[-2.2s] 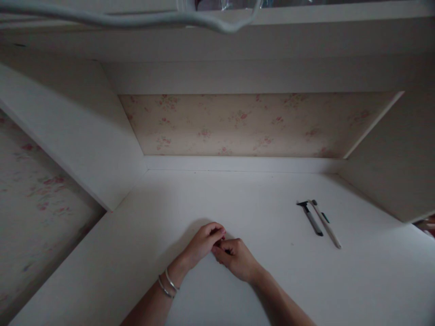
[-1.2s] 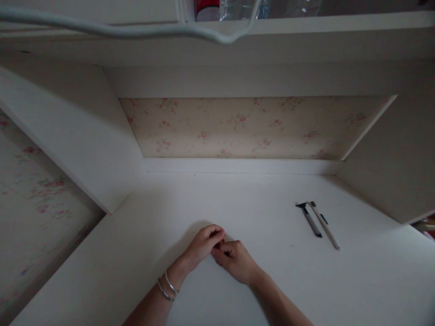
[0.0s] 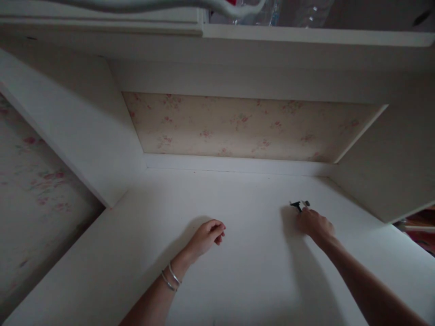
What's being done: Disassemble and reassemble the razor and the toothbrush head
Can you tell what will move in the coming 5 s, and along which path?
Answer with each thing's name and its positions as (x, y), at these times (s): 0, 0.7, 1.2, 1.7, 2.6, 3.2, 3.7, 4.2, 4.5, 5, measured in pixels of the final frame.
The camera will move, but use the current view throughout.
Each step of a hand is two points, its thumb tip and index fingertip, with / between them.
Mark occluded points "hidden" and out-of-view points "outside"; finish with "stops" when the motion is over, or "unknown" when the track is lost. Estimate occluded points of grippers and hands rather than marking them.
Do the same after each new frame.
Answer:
grey and black razor handle: (301, 210) (225, 220) (201, 209) (183, 206) (174, 206) (173, 205) (175, 202) stops
white toothbrush with dark bristles: (309, 206) (309, 206) (309, 206) (313, 217) (187, 210) (182, 206) (178, 202) (181, 202) (182, 205) (181, 201)
green and black razor cartridge: (317, 216) (317, 216) (317, 216) (317, 216) (317, 216) (317, 216) (308, 210) (246, 198) hidden hidden
green and black razor cartridge: (295, 204) (232, 201) (203, 191) (187, 191) (180, 193) stops
left hand: (225, 226)/(225, 231) (225, 227)/(226, 235) (203, 214)/(203, 222) (183, 212)/(182, 215) (175, 210)/(172, 214) (195, 215)/(193, 214) (182, 212)/(184, 207) (184, 212)/(186, 207) (179, 213)/(183, 207) (178, 211)/(185, 206)
right hand: (301, 214)/(301, 214) (226, 214)/(224, 209) (277, 208)/(280, 203) (312, 222)/(310, 224) (189, 210)/(192, 206) (243, 194)/(246, 191) (304, 211)/(305, 209) (247, 199)/(245, 198) (199, 199)/(193, 199) (190, 202)/(187, 204)

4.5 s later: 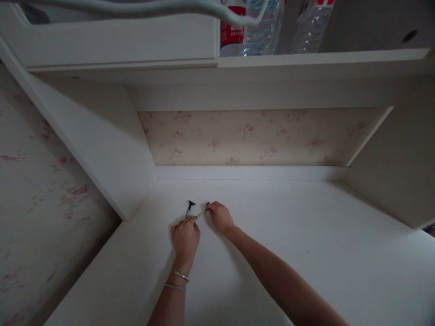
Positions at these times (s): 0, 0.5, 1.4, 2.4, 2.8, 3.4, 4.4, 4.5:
white toothbrush with dark bristles: (198, 216) (197, 211) (187, 213) (188, 215) stops
left hand: (193, 224)/(197, 218) (192, 222)/(198, 217) (182, 219)/(183, 215) (178, 219)/(176, 213) (183, 215)/(180, 210) (244, 240)/(249, 238) stops
right hand: (211, 209)/(206, 209) (203, 213)/(199, 215) (204, 221)/(199, 224) (237, 255)/(232, 262) (237, 255)/(233, 264) (239, 258)/(227, 259) stops

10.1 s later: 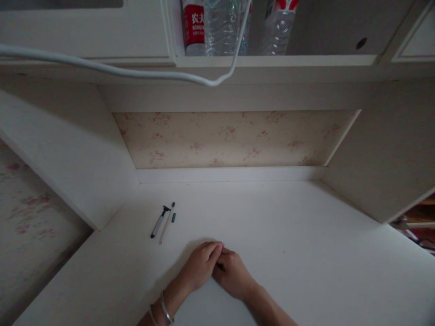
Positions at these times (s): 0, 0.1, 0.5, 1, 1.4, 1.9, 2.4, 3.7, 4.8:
grey and black razor handle: (158, 224) (158, 224) (158, 224) (158, 224) (158, 224) (158, 224) (158, 224) (158, 222) (220, 242)
green and black razor cartridge: (167, 207) (167, 207) (167, 207) (167, 207) (167, 207) (167, 207) (167, 207) (166, 209) (224, 220)
left hand: (221, 246)/(227, 246) (221, 246)/(227, 245) (221, 246)/(228, 245) (221, 246)/(227, 248) (221, 246)/(228, 246) (221, 246)/(227, 247) (221, 246)/(227, 247) (158, 225)/(154, 223) (219, 243)/(225, 247)
right hand: (215, 266)/(203, 265) (215, 266)/(203, 265) (215, 266)/(203, 264) (215, 267)/(203, 266) (216, 267)/(203, 265) (215, 266)/(202, 265) (216, 266)/(202, 263) (212, 263)/(209, 275) (235, 230)/(221, 232)

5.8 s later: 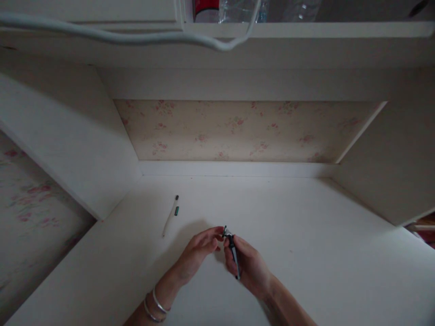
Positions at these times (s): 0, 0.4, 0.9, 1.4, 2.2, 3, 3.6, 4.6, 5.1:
grey and black razor handle: (235, 255) (231, 261) (232, 266) (234, 267) (232, 263) (233, 261) (234, 262) (238, 258) (237, 253)
green and black razor cartridge: (225, 231) (220, 236) (220, 240) (221, 242) (221, 241) (220, 240) (220, 242) (216, 237) (218, 234)
left hand: (217, 240)/(223, 229) (219, 247)/(224, 232) (218, 248)/(223, 236) (219, 252)/(227, 238) (217, 248)/(225, 238) (218, 249)/(224, 236) (217, 249)/(226, 237) (213, 243)/(221, 232) (218, 239)/(221, 230)
right hand: (233, 235)/(226, 244) (228, 242)/(222, 254) (229, 243)/(222, 258) (229, 245)/(223, 261) (229, 246)/(223, 265) (229, 245)/(229, 264) (229, 245)/(228, 264) (233, 240)/(234, 260) (236, 237)/(232, 256)

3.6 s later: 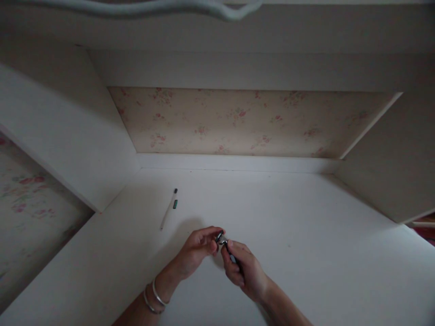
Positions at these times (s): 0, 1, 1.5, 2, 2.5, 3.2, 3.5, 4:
grey and black razor handle: (232, 257) (236, 253) (235, 248) (235, 246) (241, 227) (238, 232) (237, 232) (230, 226)
green and black razor cartridge: (219, 237) (215, 232) (217, 229) (215, 226) (216, 226) (213, 226) (214, 228) (218, 232)
left hand: (216, 244)/(224, 232) (211, 238)/(220, 227) (217, 233)/(220, 225) (218, 231)/(219, 222) (218, 232)/(219, 222) (217, 233)/(211, 222) (217, 235)/(211, 223) (221, 238)/(217, 227)
right hand: (227, 240)/(226, 259) (232, 235)/(232, 255) (235, 232)/(230, 251) (237, 229)/(228, 233) (237, 224)/(235, 217) (237, 230)/(231, 221) (235, 231)/(231, 223) (227, 234)/(223, 230)

